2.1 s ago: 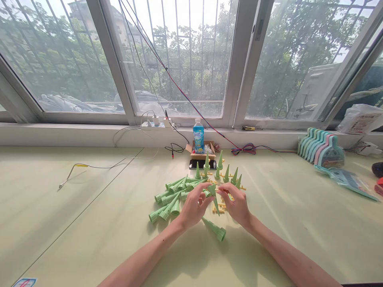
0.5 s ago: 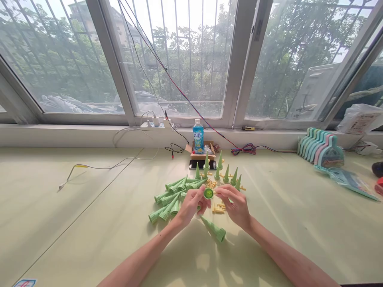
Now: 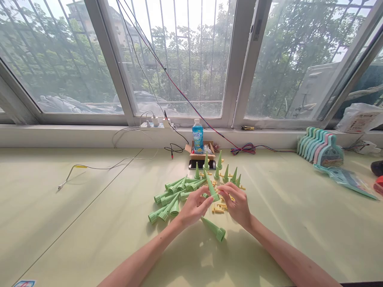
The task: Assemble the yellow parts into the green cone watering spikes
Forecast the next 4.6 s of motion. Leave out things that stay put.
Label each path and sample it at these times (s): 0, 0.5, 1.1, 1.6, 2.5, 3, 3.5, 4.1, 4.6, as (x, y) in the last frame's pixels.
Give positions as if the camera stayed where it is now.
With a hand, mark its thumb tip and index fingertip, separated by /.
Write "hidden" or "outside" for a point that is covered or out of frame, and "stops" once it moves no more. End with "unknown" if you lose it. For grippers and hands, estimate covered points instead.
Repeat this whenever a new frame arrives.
left hand: (214, 197)/(216, 195) (212, 197)/(218, 189) (210, 189)/(210, 185) (212, 191)/(211, 186) (211, 194)/(212, 188) (207, 189)/(208, 181) (206, 186)/(211, 191) (211, 198)/(214, 187) (211, 201)/(215, 189)
right hand: (221, 191)/(216, 191) (220, 191)/(217, 194) (222, 189)/(217, 190) (220, 191)/(216, 194) (217, 191)/(214, 191) (219, 191)/(217, 194) (220, 193)/(216, 196) (221, 191)/(219, 197) (220, 189)/(223, 199)

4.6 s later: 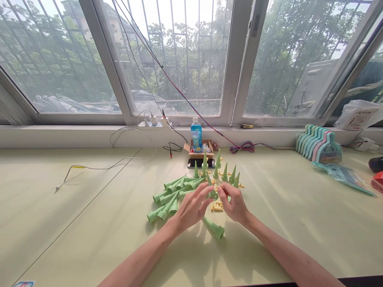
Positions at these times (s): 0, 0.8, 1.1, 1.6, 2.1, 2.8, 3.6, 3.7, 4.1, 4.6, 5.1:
green cone watering spike: (212, 193) (210, 192) (210, 194) (212, 194) (211, 195) (209, 193) (210, 198) (210, 198) (206, 194) (207, 194) (207, 201)
left hand: (210, 199)/(213, 188) (209, 188)/(212, 184) (211, 189)/(212, 183) (211, 192)/(210, 183) (212, 196)/(211, 186) (211, 191)/(210, 182) (211, 190)/(213, 184) (212, 190)/(213, 184) (208, 188)/(206, 183) (208, 191)/(206, 192) (207, 193)/(206, 194)
right hand: (219, 188)/(222, 198) (219, 189)/(216, 194) (219, 189)/(216, 193) (219, 189)/(217, 193) (217, 188)/(220, 197) (215, 191)/(219, 201) (215, 193)/(217, 204) (214, 193)/(216, 204) (218, 188)/(217, 197) (221, 182)/(221, 188) (219, 186)/(216, 188)

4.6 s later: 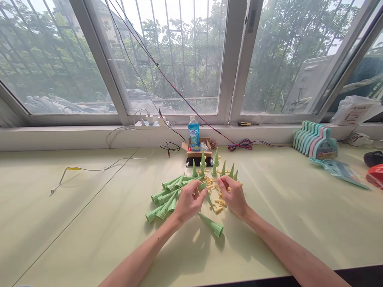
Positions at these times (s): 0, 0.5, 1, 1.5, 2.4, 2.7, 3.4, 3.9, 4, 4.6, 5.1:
green cone watering spike: (206, 193) (206, 199) (206, 201) (208, 206) stops
left hand: (206, 189)/(205, 190) (205, 192)/(205, 193) (206, 193)/(207, 189) (208, 194)/(211, 191) (206, 197)/(208, 197) (206, 193)/(208, 195) (205, 191)/(209, 191) (205, 192)/(208, 193) (207, 192)/(206, 195) stops
right hand: (219, 180)/(219, 187) (218, 184)/(214, 186) (220, 187)/(214, 186) (221, 189)/(212, 185) (220, 191)/(216, 193) (219, 191)/(216, 192) (212, 191)/(208, 190) (213, 190)/(207, 190) (213, 188)/(208, 190) (214, 186)/(209, 187) (215, 185)/(210, 186)

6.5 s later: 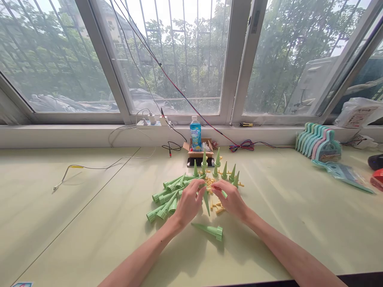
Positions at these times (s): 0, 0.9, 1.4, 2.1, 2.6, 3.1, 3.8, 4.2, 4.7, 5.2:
left hand: (204, 187)/(206, 185) (209, 193)/(209, 183) stops
right hand: (214, 188)/(211, 191) (214, 190)/(211, 191) (215, 188)/(214, 195) (215, 188)/(216, 197) (214, 190)/(215, 196) (213, 190)/(213, 191) (214, 191)/(213, 192) (215, 189)/(216, 198) (214, 190)/(214, 195) (213, 191)/(212, 191)

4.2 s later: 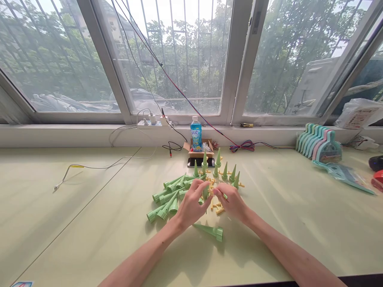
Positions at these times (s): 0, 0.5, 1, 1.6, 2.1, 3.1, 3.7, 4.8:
left hand: (210, 195)/(211, 185) (211, 194)/(211, 184) (210, 194)/(211, 184) (210, 193)/(211, 184) (210, 195)/(211, 184) (210, 195)/(212, 186) (210, 193)/(208, 182) (207, 186)/(208, 186)
right hand: (215, 189)/(217, 198) (214, 190)/(214, 195) (214, 192)/(212, 191) (213, 192)/(212, 191) (215, 190)/(215, 198) (216, 190)/(221, 201) (216, 189)/(218, 199) (216, 195)/(210, 193)

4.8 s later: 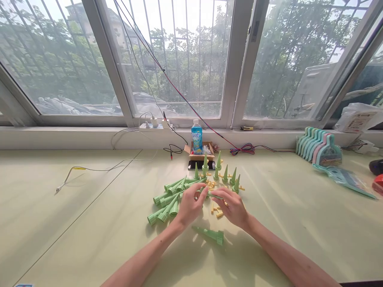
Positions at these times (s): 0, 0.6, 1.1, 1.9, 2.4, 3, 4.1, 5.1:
green cone watering spike: (208, 195) (241, 172) (244, 174) (240, 176) stops
green cone watering spike: (212, 234) (212, 234) (212, 234) (216, 233) (216, 228) (212, 206) (205, 190) (211, 194)
left hand: (208, 189)/(209, 189) (229, 238)/(217, 225) (229, 243)/(214, 230) (228, 251)/(219, 229) (224, 242)/(211, 230) (220, 210)/(215, 204) (200, 183)/(204, 189) (205, 186)/(204, 201)
right hand: (216, 198)/(211, 196) (248, 175)/(245, 174) (254, 171)/(250, 174) (240, 169)/(243, 178) (238, 170)/(239, 175) (225, 185)/(224, 190) (213, 196)/(211, 194) (224, 187)/(218, 189)

